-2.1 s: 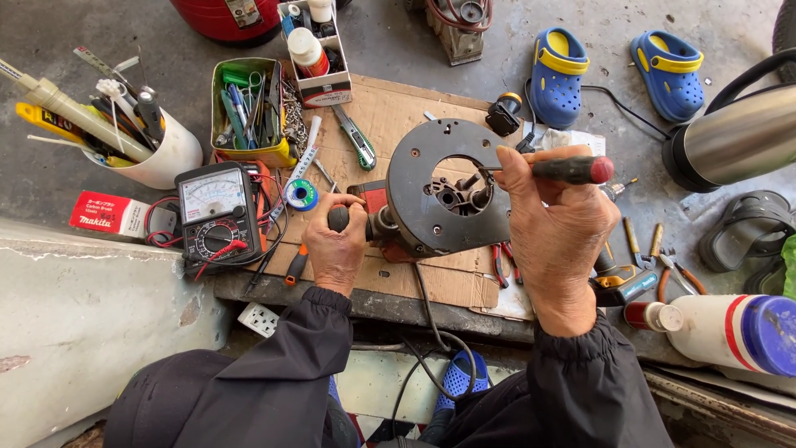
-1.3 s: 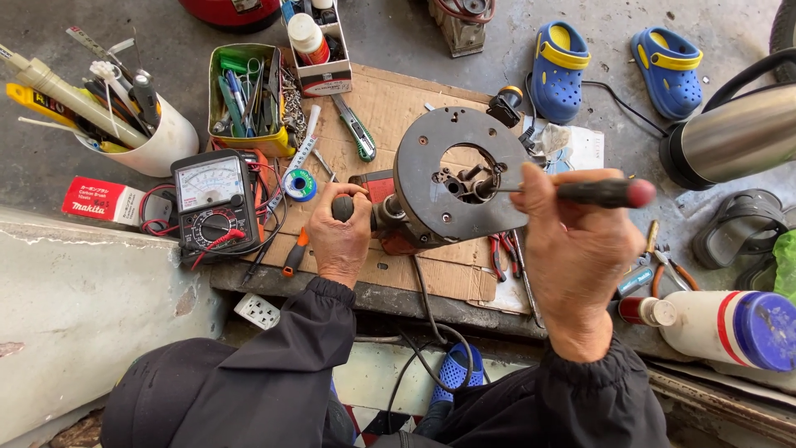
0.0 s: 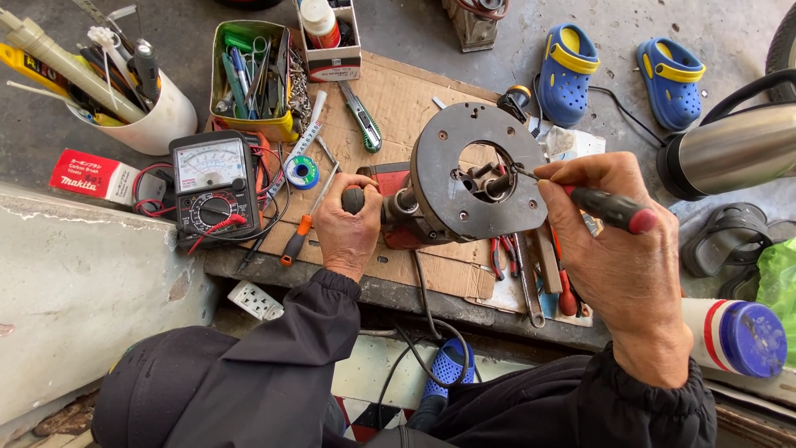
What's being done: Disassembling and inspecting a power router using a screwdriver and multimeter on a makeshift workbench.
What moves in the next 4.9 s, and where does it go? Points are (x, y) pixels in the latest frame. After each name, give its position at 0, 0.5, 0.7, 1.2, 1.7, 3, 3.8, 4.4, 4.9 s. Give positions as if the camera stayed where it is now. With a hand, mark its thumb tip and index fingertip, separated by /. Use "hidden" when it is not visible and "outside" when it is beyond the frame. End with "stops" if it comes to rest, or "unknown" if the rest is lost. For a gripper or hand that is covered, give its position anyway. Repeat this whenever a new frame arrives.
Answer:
black screwdriver with red cap: (595, 202) (568, 204) (571, 184) (556, 126) (621, 152) (552, 192) (670, 167) (617, 172) (653, 159)
left hand: (371, 191)/(370, 190) (373, 190)/(372, 190) (375, 190)/(372, 190) (373, 189)/(372, 187) (372, 186)/(373, 184) (374, 183)/(377, 181) stops
right hand: (545, 195)/(566, 182) (528, 198)/(549, 192) (529, 187)/(556, 186) (507, 143)/(527, 147) (566, 150)/(587, 142) (510, 168)/(500, 162) (624, 149)/(630, 139) (570, 162)/(571, 147) (607, 154)/(598, 145)

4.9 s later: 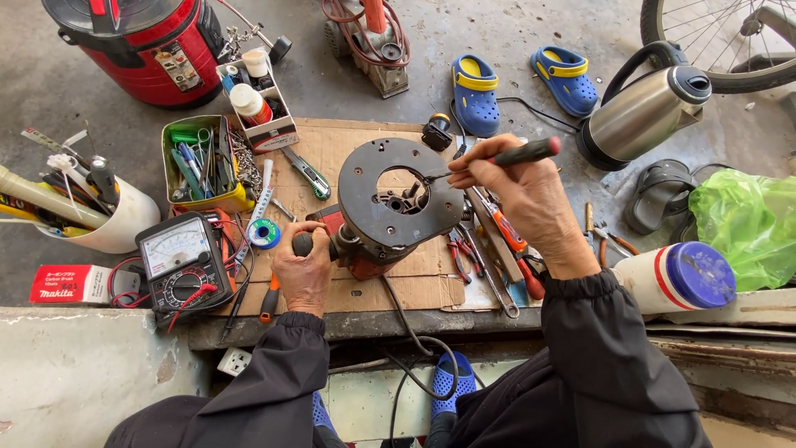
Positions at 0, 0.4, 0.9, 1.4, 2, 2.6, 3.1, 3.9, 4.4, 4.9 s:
black screwdriver with red cap: (507, 157) (513, 172) (472, 208) (511, 175) (491, 189) (513, 157) (526, 159) (552, 159) (517, 175) (482, 185)
right hand: (475, 162)/(466, 157) (487, 168)/(478, 166) (439, 212)/(426, 214) (468, 177)/(465, 165) (446, 188)/(442, 182) (488, 155)/(478, 162) (502, 158)/(494, 158) (529, 157)/(519, 171) (504, 185)/(504, 179) (453, 180)/(444, 173)

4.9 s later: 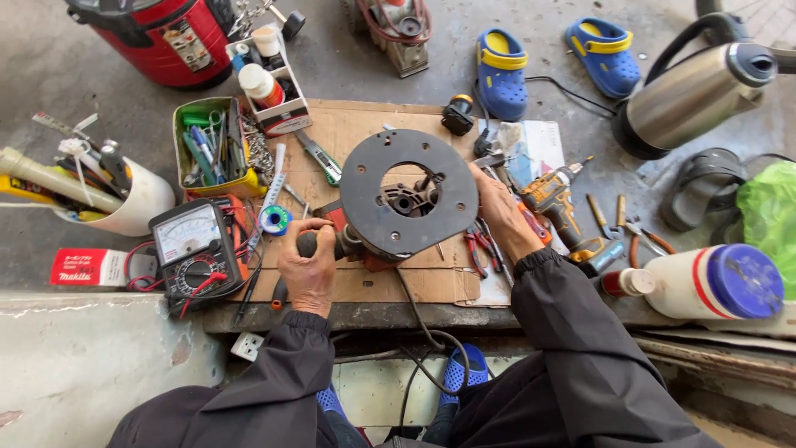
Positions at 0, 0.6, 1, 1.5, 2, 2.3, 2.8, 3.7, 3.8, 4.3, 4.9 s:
red plunge router: (398, 205) (372, 244) (358, 242) (356, 242) (359, 237) (371, 236) (379, 235) (379, 224) (381, 225) (377, 231) (377, 231)
black screwdriver with red cap: (496, 173) (464, 183) stops
thin metal rod: (440, 251) (428, 258) (422, 262) (414, 266) (449, 265) hidden hidden hidden hidden hidden hidden
left hand: (329, 229)/(328, 226) (298, 215)/(295, 223) (292, 212)/(285, 206) (293, 217)/(288, 211) (295, 215)/(289, 209) (309, 215)/(306, 215) (311, 211)/(306, 218) (304, 241)/(310, 230) (303, 248)/(309, 234) (334, 314)/(338, 303) (351, 322)/(344, 305)
right hand: (460, 172)/(454, 162) (439, 180)/(428, 218) (423, 185)/(417, 218) (437, 264)/(435, 257) (458, 280)/(465, 284) (486, 250)/(499, 236) (425, 220)/(428, 218) (463, 222)/(476, 190) (455, 223)/(459, 203) (467, 269)/(473, 258) (473, 267)/(481, 265)

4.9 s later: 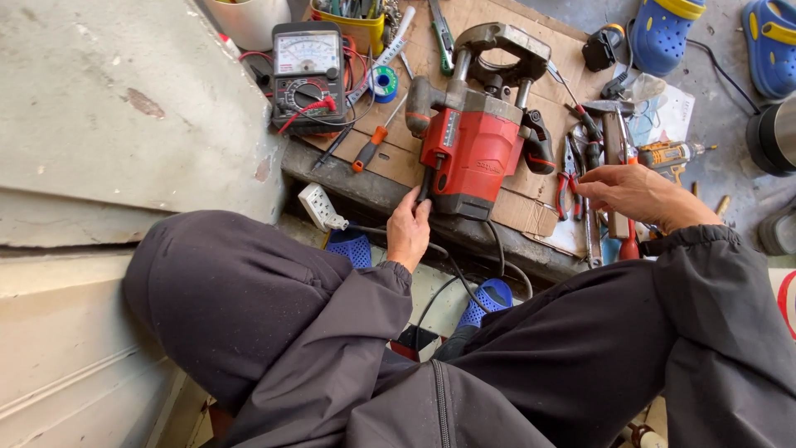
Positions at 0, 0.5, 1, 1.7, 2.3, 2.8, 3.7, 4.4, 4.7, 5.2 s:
black router power cord: (501, 259) (466, 279) (463, 284) (460, 235) (430, 262) (451, 244) (421, 258) (420, 264) (428, 261) (455, 275)
left hand: (425, 205)/(420, 190) (424, 210)/(418, 185) (423, 212)/(420, 188) (423, 212)/(424, 205) (427, 214)/(424, 208) (426, 218)/(429, 213) (426, 218)/(425, 211) (428, 236)/(431, 239) (430, 223)/(427, 243) (389, 131)/(398, 127)
right hand: (580, 189)/(581, 195) (474, 238)/(510, 188) (461, 227)/(513, 179) (486, 255)/(487, 245) (446, 290)/(442, 284) (483, 260)/(481, 257) (427, 275)/(432, 281) (427, 276)/(432, 286) (447, 274)/(451, 283) (585, 163)/(587, 176)

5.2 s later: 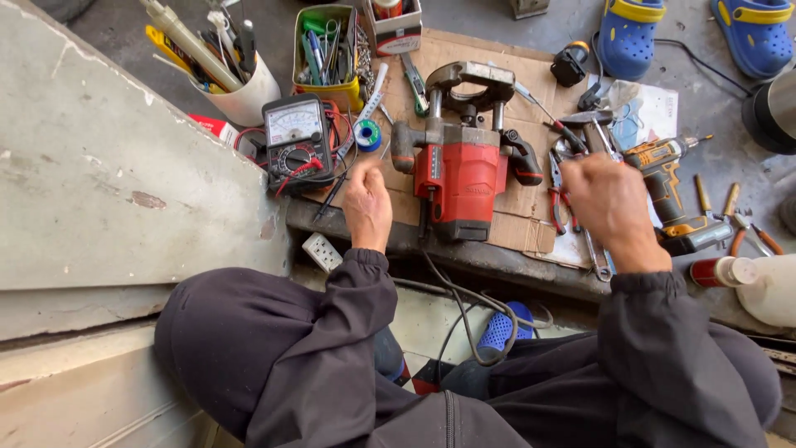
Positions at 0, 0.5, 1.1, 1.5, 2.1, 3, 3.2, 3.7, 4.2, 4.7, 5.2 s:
left hand: (371, 171)/(381, 166) (413, 116)/(390, 123) (418, 108)/(404, 124) (420, 111)/(401, 129) (414, 122)/(397, 135) (420, 109)/(401, 133) (421, 109)/(401, 134) (422, 109)/(402, 136) (425, 109)/(404, 133) stops
right hand: (560, 167)/(567, 178) (537, 125)/(523, 131) (527, 138)/(521, 152) (534, 139)/(528, 161) (526, 124)/(528, 163) (526, 119)/(516, 161) (523, 122)/(515, 160) (526, 123)/(517, 159) (529, 125)/(520, 161) (528, 133)/(516, 167) (526, 137)/(514, 167)

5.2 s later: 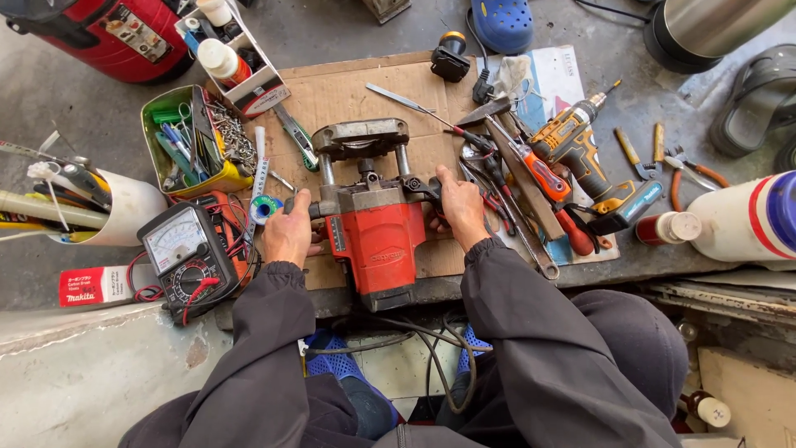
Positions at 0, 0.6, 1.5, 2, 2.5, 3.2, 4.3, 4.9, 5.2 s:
left hand: (311, 192)/(303, 212) (309, 193)/(304, 213) (304, 193)/(297, 215) (304, 196)/(302, 221) (306, 200)/(305, 226) (308, 198)/(304, 229) (310, 202)/(309, 229) (312, 202)/(311, 222) (312, 203)/(311, 222)

